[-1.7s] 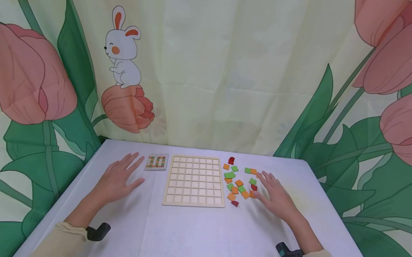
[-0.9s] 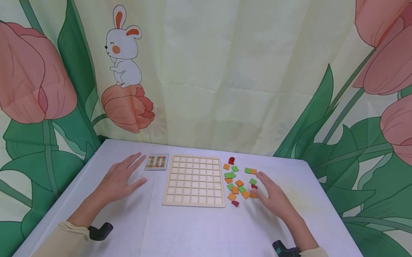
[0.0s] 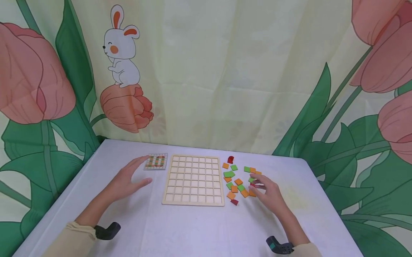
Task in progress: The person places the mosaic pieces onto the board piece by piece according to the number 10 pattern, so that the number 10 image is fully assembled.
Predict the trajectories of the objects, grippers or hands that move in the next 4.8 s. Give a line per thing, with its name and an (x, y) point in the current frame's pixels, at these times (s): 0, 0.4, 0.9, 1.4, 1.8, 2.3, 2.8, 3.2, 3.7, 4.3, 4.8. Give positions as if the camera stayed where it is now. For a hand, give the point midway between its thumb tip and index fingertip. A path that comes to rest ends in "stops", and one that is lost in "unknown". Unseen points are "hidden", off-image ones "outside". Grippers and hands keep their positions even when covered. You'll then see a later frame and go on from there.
left hand: (152, 169) (156, 171) (160, 173) (163, 176) (167, 178) (170, 181) (171, 183) stops
right hand: (251, 182) (248, 183) (245, 183) (243, 183) (241, 185) (239, 186) (238, 187) (236, 188) (235, 189) stops

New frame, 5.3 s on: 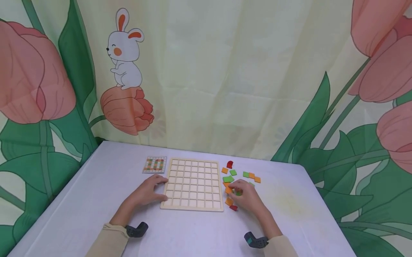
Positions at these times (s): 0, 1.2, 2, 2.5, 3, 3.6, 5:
orange square mosaic tile: (229, 190) (216, 184) (205, 182) (201, 177) (195, 175) (189, 174) (178, 170)
right hand: (229, 192) (216, 185) (207, 182) (202, 179) (197, 176) (191, 175) (181, 173)

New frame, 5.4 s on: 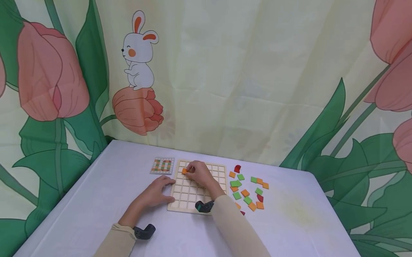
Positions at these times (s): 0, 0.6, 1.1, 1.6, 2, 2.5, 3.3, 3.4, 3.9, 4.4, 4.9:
right hand: (187, 174) (185, 172) (183, 171) (184, 171) (186, 171) (191, 173) (203, 176) (205, 176) (213, 179) (223, 182) (232, 185)

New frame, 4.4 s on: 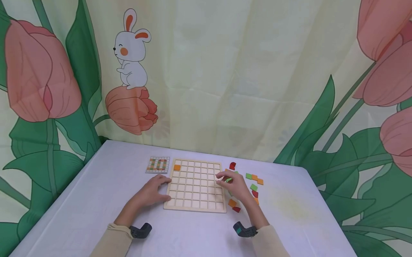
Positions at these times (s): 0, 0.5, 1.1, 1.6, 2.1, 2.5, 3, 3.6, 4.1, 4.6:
green square mosaic tile: (232, 192) (232, 192) (232, 192) (232, 192) (230, 192) (230, 193) (230, 193) (226, 189) (221, 187) (215, 185)
right hand: (218, 180) (227, 182) (232, 188) (233, 192) (231, 193) (231, 194) (231, 195) (227, 191) (221, 189) (216, 186)

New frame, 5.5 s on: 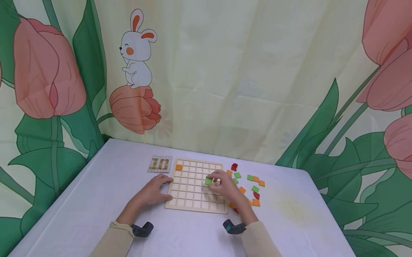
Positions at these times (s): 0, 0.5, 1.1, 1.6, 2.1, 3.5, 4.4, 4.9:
green square mosaic tile: (209, 181) (204, 179) (199, 177) (196, 175) (194, 173) (188, 169) stops
right hand: (209, 182) (205, 180) (199, 178) (197, 176) (195, 175) (189, 171) stops

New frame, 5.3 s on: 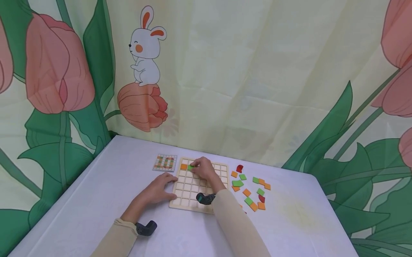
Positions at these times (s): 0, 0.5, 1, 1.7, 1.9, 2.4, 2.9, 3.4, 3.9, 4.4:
right hand: (192, 169) (193, 168) (196, 168) (201, 171) (203, 172) (210, 174) (219, 177) (227, 183) (236, 192) (237, 204)

